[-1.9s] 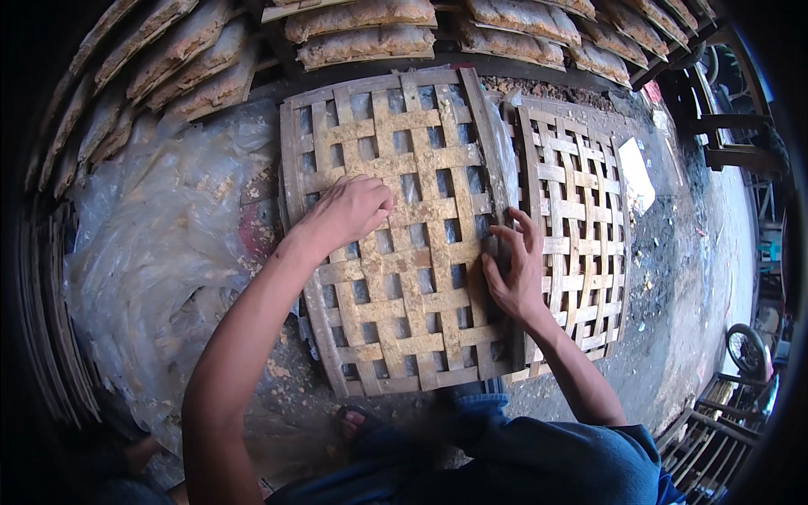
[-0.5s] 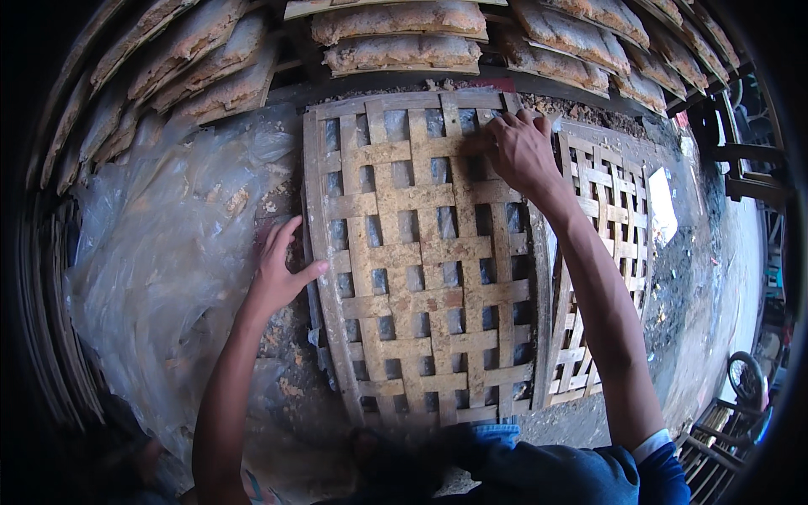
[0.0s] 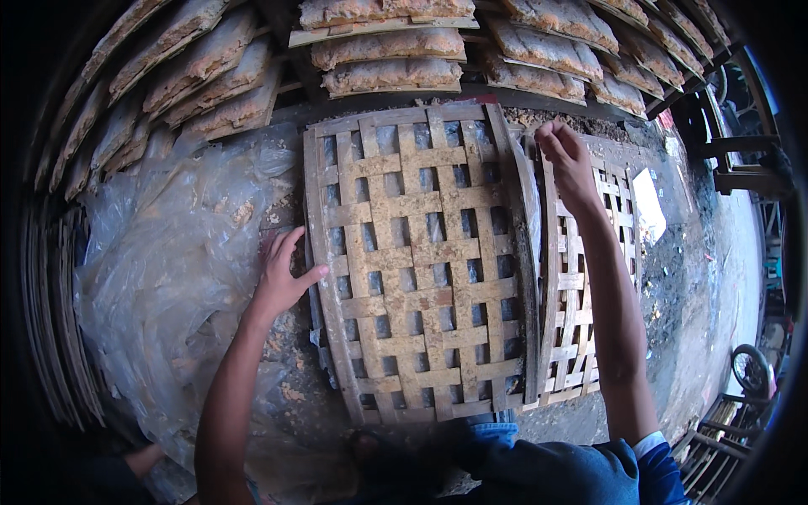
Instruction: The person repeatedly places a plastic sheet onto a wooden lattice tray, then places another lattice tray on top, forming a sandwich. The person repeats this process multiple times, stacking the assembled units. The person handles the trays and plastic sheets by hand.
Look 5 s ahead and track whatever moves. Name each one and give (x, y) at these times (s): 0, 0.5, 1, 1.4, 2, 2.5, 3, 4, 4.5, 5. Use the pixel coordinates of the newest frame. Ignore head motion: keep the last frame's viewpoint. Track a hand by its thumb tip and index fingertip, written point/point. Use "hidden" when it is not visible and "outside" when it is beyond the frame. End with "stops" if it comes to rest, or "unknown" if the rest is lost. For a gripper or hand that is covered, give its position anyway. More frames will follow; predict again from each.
right hand: (540, 132)/(536, 134) (508, 145)/(508, 131) (479, 155)/(484, 146) (546, 126)/(551, 107) (473, 133)/(477, 119) (481, 134)/(477, 120) (497, 114)/(500, 107) (534, 90)/(534, 85) (433, 136)/(430, 116) (449, 129)/(448, 118)

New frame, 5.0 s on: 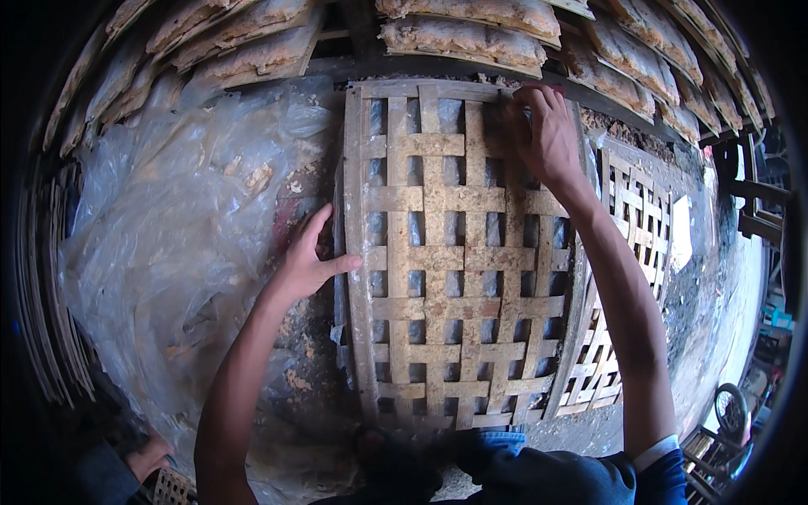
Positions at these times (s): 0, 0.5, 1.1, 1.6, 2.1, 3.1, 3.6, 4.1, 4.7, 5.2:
left hand: (360, 264)/(325, 203) (362, 262)/(326, 201) (370, 264)/(341, 200) (372, 262)/(340, 201) (365, 256)/(335, 204) (345, 244)/(322, 201) (342, 247)/(319, 198) (352, 245)/(328, 202) stops
right hand: (511, 115)/(512, 103) (488, 95)/(498, 87) (373, 175)/(371, 155) (381, 185)/(382, 177) (342, 396)/(345, 386) (565, 220)/(566, 197) (552, 198)/(552, 188) (594, 285)/(597, 274) (559, 349)/(559, 339) (559, 380)/(560, 379)

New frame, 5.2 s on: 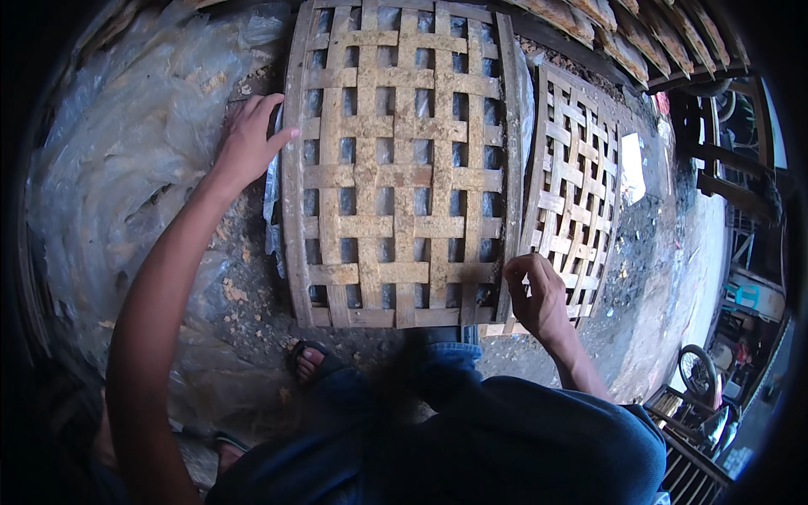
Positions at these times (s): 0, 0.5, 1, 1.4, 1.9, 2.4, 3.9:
right hand: (510, 275)/(510, 271) (503, 307)/(502, 293) (492, 302)/(494, 298) (489, 302)/(491, 301) (603, 246)/(600, 244) (500, 308)/(494, 298) (531, 247)/(538, 222)

